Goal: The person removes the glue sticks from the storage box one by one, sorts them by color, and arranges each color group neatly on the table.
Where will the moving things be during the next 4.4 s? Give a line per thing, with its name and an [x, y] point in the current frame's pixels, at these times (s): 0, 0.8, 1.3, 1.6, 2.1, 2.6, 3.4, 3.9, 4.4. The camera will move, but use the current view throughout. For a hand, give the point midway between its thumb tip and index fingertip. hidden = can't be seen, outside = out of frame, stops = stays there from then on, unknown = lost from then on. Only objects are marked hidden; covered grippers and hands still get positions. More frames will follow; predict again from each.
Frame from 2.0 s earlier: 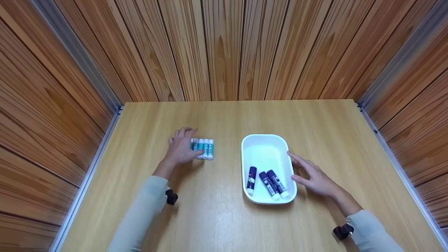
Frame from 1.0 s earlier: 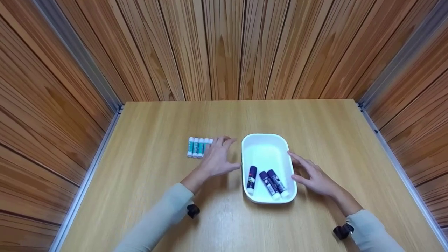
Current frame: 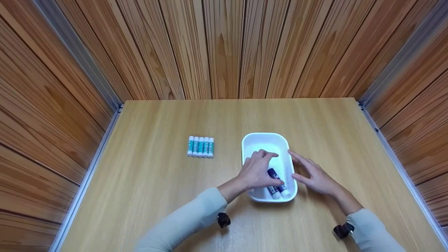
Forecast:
dark purple glue stick: [277, 179] [277, 179] [278, 180] [283, 180] [283, 180] [283, 180] [283, 177] [278, 168] [266, 166]
left hand: [284, 169] [285, 173] [285, 175] [286, 176] [290, 179] [289, 181] [289, 178] [284, 167] [271, 165]

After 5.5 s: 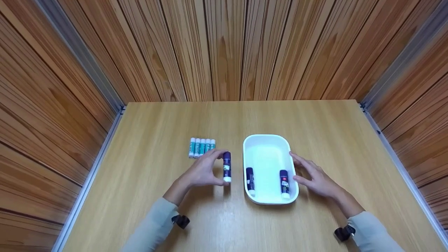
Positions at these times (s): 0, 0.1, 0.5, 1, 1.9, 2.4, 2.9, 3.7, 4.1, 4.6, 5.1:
dark purple glue stick: [227, 167] [224, 168] [216, 168] [209, 176] [212, 175] stops
left hand: [233, 167] [230, 167] [221, 169] [215, 174] [217, 174] [221, 167] [239, 165] [272, 169] [284, 176] [291, 179] [290, 182]

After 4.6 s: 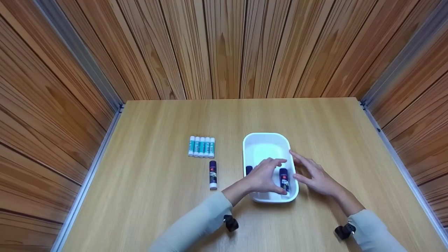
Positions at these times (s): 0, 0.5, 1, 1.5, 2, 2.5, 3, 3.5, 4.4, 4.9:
dark purple glue stick: [284, 181] [284, 181] [285, 182] [284, 181] [284, 180] [283, 176] [280, 172] [275, 167] [253, 161] [238, 158]
left hand: [291, 177] [290, 181] [289, 182] [289, 182] [288, 181] [288, 177] [284, 173] [280, 167] [258, 159] [243, 158]

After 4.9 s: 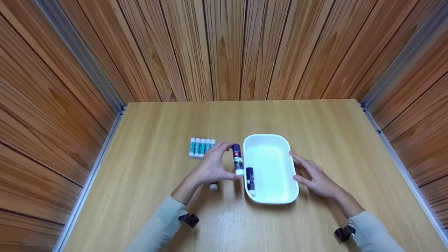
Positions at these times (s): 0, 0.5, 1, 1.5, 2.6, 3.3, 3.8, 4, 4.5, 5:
dark purple glue stick: [238, 159] [223, 160] [213, 168] [205, 174] stops
left hand: [243, 159] [229, 159] [217, 167] [209, 174] [210, 177] [217, 167] [235, 168] [246, 170] [273, 180] [287, 183]

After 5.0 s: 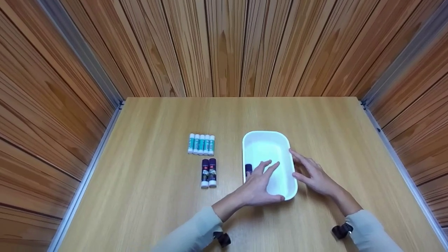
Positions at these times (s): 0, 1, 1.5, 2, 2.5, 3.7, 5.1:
dark purple glue stick: [249, 170] [249, 170] [249, 170] [283, 176] [283, 176] [280, 165] [239, 162]
left hand: [286, 180] [285, 173] [287, 174] [288, 178] [288, 178] [285, 166] [243, 162]

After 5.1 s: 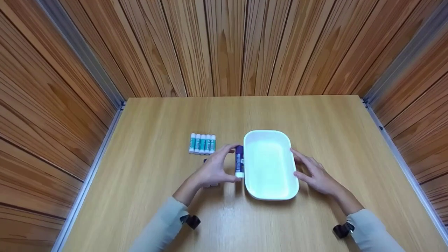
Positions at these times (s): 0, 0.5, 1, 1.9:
dark purple glue stick: [239, 161] [215, 162] [199, 167] [199, 172]
left hand: [244, 161] [221, 161] [203, 166] [204, 171]

